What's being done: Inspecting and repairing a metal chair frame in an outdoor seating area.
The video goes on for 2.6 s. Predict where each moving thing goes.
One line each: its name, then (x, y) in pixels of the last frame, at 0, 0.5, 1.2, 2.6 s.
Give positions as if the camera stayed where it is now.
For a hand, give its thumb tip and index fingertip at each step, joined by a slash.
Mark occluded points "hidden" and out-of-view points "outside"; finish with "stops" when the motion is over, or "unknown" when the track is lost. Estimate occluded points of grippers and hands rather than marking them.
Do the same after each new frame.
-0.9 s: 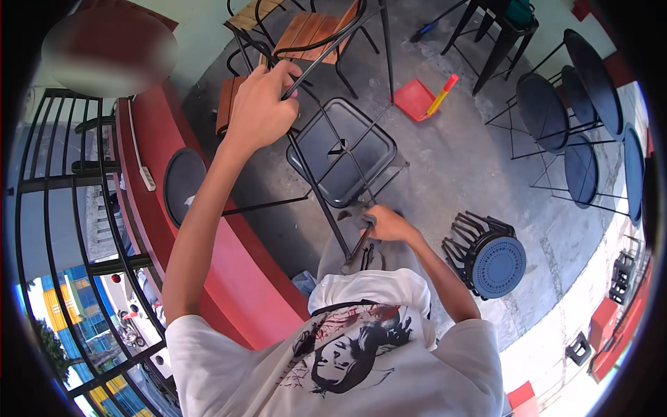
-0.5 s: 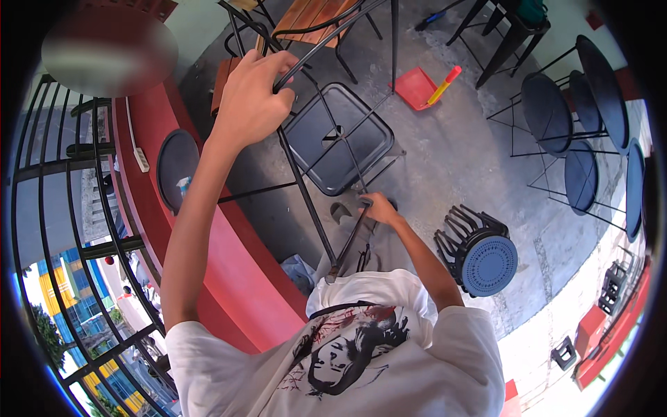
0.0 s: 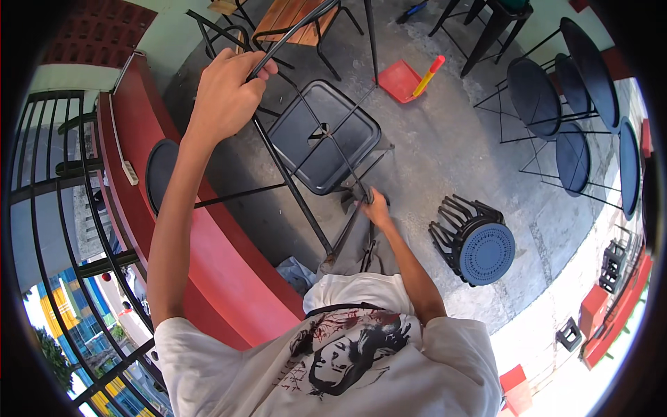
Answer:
black metal rod frame: (307, 133) (294, 131) (256, 115) (289, 115)
small gray cloth: (362, 194) (377, 194) (262, 71) outside
left hand: (259, 83)/(268, 68) (273, 76)/(271, 45) (216, 69)/(220, 61) (229, 66)/(231, 62)
right hand: (358, 201)/(362, 194) (378, 196)/(379, 189) (266, 102)/(248, 90) outside

